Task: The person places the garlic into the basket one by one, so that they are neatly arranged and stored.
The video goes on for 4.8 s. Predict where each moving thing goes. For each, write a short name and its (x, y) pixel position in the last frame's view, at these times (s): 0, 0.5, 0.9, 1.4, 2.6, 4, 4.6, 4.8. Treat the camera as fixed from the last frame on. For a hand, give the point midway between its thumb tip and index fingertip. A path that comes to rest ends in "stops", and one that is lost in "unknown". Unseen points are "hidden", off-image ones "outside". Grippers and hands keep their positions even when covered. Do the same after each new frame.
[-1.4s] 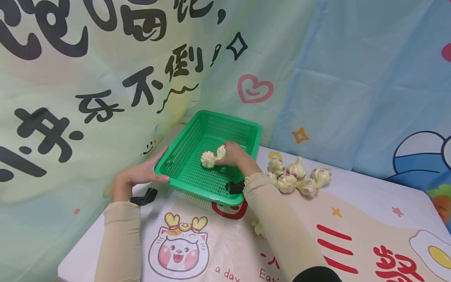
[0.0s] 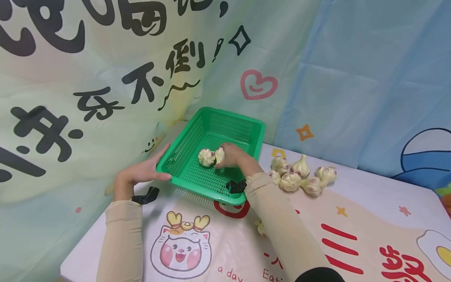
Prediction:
white garlic bulb: (261, 228) (261, 228) (261, 228) (261, 228) (261, 228) (268, 225) (272, 229) (272, 227)
right hand: (223, 157) (222, 155) (219, 149) (224, 142) (283, 172) (282, 215) (285, 220) (281, 220)

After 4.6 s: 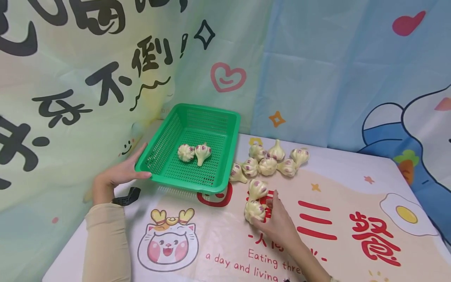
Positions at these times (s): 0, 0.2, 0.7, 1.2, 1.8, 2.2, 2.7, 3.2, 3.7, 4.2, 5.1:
white garlic bulb: (254, 211) (254, 210) (253, 209) (268, 208) (270, 206) (269, 204) (269, 205) (271, 204) (274, 200) (276, 198) (277, 193)
right hand: (266, 201) (262, 203) (261, 206) (276, 205) (275, 203) (275, 202) (275, 203) (277, 199) (279, 195) (281, 192) (282, 187)

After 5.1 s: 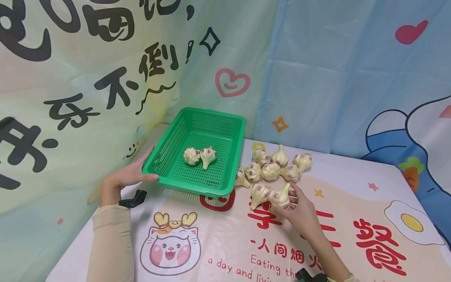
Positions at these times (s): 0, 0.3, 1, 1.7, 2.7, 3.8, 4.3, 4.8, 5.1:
white garlic bulb: (280, 197) (278, 195) (275, 190) (261, 180) (229, 161) (219, 143) (218, 141) (218, 142) (217, 145)
right hand: (285, 192) (285, 190) (281, 185) (268, 175) (235, 156) (227, 139) stops

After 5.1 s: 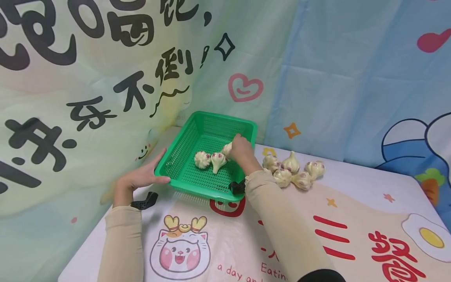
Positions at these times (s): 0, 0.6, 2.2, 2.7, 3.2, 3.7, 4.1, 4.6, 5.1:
right hand: (237, 145) (234, 150) (229, 157) (232, 152) (242, 144) (258, 156) (272, 176) (273, 194) (272, 199)

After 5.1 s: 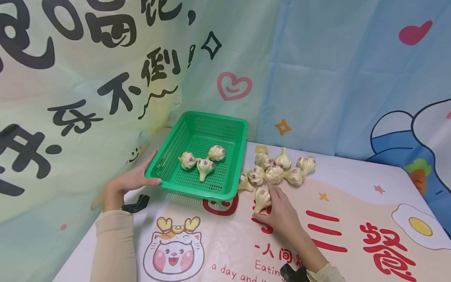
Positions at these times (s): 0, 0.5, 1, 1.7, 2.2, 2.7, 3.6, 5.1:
white garlic bulb: (263, 197) (262, 197) (263, 197) (262, 197) (264, 195) (264, 193) (260, 187) (254, 175)
right hand: (265, 195) (264, 196) (264, 196) (264, 195) (265, 194) (265, 192) (263, 185) (257, 174)

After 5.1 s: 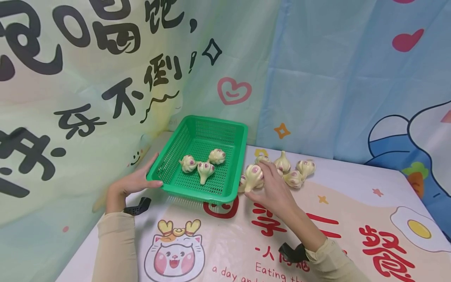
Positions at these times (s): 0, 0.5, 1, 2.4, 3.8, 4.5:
white garlic bulb: (254, 176) (250, 170) (246, 163) (228, 156) (221, 150) (220, 149)
right hand: (256, 176) (252, 171) (248, 165) (231, 157) (227, 153) (225, 152)

